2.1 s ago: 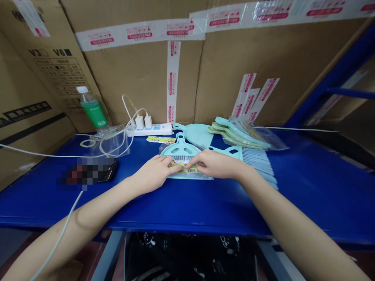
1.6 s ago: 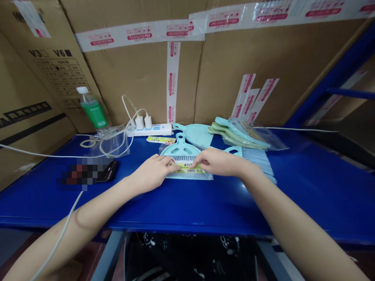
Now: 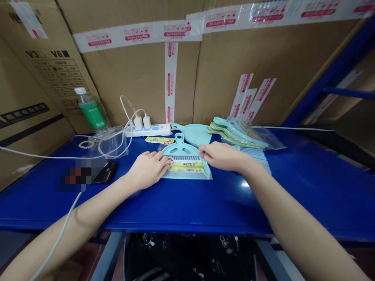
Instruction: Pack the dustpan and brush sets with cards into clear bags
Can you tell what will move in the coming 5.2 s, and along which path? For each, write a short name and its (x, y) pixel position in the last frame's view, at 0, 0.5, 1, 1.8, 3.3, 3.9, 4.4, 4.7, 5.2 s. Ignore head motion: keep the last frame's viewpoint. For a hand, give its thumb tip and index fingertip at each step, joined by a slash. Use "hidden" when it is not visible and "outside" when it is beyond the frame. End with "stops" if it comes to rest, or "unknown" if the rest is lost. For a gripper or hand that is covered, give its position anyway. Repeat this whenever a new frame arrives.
left hand: (168, 165)/(161, 167) (154, 158)/(151, 161) (148, 163)/(149, 164) (148, 163)/(149, 164) (148, 163)/(151, 164) (148, 164)/(150, 165) (147, 164)/(150, 165) (148, 164)/(151, 165) (152, 161)/(157, 160)
right hand: (204, 155)/(203, 161) (202, 152)/(207, 153) (200, 155)/(204, 158) (202, 154)/(203, 158) (200, 150)/(202, 157) (193, 140)/(194, 155) (189, 156)/(190, 154) (192, 154)/(191, 151) (195, 150)/(189, 146)

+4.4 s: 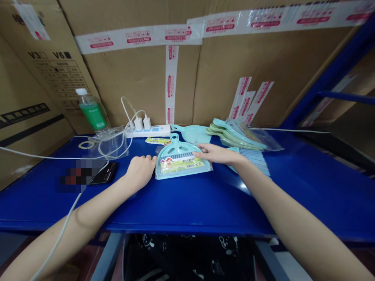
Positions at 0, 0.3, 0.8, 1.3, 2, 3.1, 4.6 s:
bagged light blue dustpan and brush set with card: (181, 158) (181, 158) (184, 160) (193, 166) (179, 150) (201, 117) (235, 125)
left hand: (148, 165)/(150, 166) (148, 165)/(151, 166) (152, 162)/(157, 161) (171, 171)/(174, 173) (168, 161)/(170, 161) (163, 161)/(169, 157) (161, 163)/(163, 164)
right hand: (189, 157)/(190, 155) (192, 155)/(191, 152) (195, 151)/(189, 147) (200, 145)/(192, 149) (193, 138)/(185, 139) (213, 130)/(210, 118) (240, 122)/(238, 123)

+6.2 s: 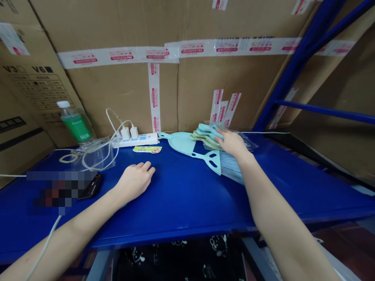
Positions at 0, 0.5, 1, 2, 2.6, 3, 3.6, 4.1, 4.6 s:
left hand: (148, 174)/(148, 176) (148, 175)/(148, 177) (148, 175)/(148, 178) (163, 175)/(169, 171) (177, 162)/(182, 152) (178, 162)/(182, 154) (177, 163)/(183, 159) (177, 164)/(184, 159) (179, 165)/(188, 159)
right hand: (215, 137)/(214, 132) (208, 142)/(212, 131) (207, 143)/(209, 129) (203, 143)/(199, 129) (206, 144)/(198, 133) (207, 142)/(201, 132) (207, 140)/(201, 129) (208, 139)/(200, 128) (206, 141)/(198, 131)

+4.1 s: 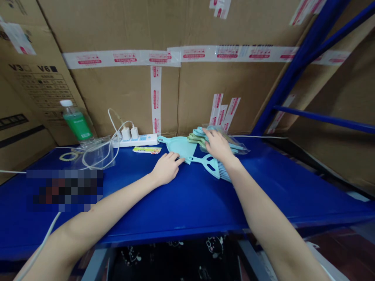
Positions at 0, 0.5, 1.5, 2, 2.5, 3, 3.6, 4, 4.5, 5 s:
right hand: (207, 141)/(200, 130) (205, 144)/(197, 133) (203, 143)/(193, 132) (203, 143)/(199, 129) (192, 153)/(194, 138) (191, 158)/(195, 150) (196, 152)/(195, 144) (197, 155)/(194, 145) (195, 159)/(192, 151) (197, 160)/(195, 159)

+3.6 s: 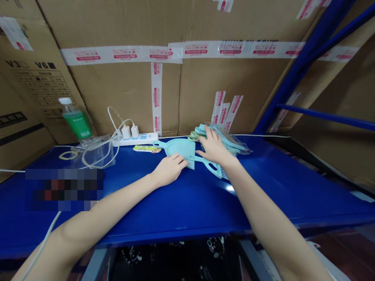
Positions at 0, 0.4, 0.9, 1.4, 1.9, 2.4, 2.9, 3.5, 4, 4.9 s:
light blue dustpan: (180, 150) (180, 150) (180, 150) (180, 150) (179, 154) (180, 170) (182, 177) (184, 176) (185, 176) (193, 177)
light blue hand brush: (218, 167) (218, 167) (218, 167) (218, 167) (209, 166) (205, 170) (202, 173) (193, 176) (193, 176) (189, 179)
left hand: (181, 166)/(184, 165) (181, 166)/(184, 166) (180, 166)/(183, 167) (181, 166)/(184, 167) (185, 171)/(184, 173) (194, 196)/(192, 196) (160, 173)/(165, 170) (148, 169)/(154, 166) (147, 166)/(150, 164) (153, 170)/(157, 166)
right hand: (197, 151)/(196, 143) (198, 154)/(196, 144) (197, 158)/(194, 150) (199, 160)/(197, 158) (191, 159)/(189, 158) (186, 163)/(183, 158) (183, 168)/(180, 166) (171, 171)/(168, 168) (173, 171)/(171, 169) (172, 171)/(167, 169)

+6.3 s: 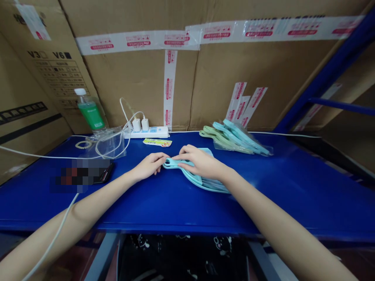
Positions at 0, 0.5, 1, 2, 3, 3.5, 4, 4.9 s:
light blue dustpan: (204, 172) (205, 172) (204, 173) (201, 174) (200, 174) (199, 174) (199, 173) (187, 173)
light blue hand brush: (198, 173) (199, 174) (198, 174) (196, 174) (195, 173) (194, 173) (194, 172) (182, 170)
left hand: (166, 159)/(171, 162) (167, 160)/(174, 162) (165, 161)/(171, 164) (169, 160)/(175, 164) (169, 161)/(174, 164) (169, 162)/(173, 165) (168, 162)/(173, 165) (153, 160)/(158, 166)
right hand: (178, 165)/(169, 162) (181, 166)/(173, 163) (185, 174)/(173, 162) (182, 175)/(171, 162) (179, 174)/(168, 163) (179, 176)/(168, 164) (180, 176)/(170, 158) (185, 169)/(179, 154)

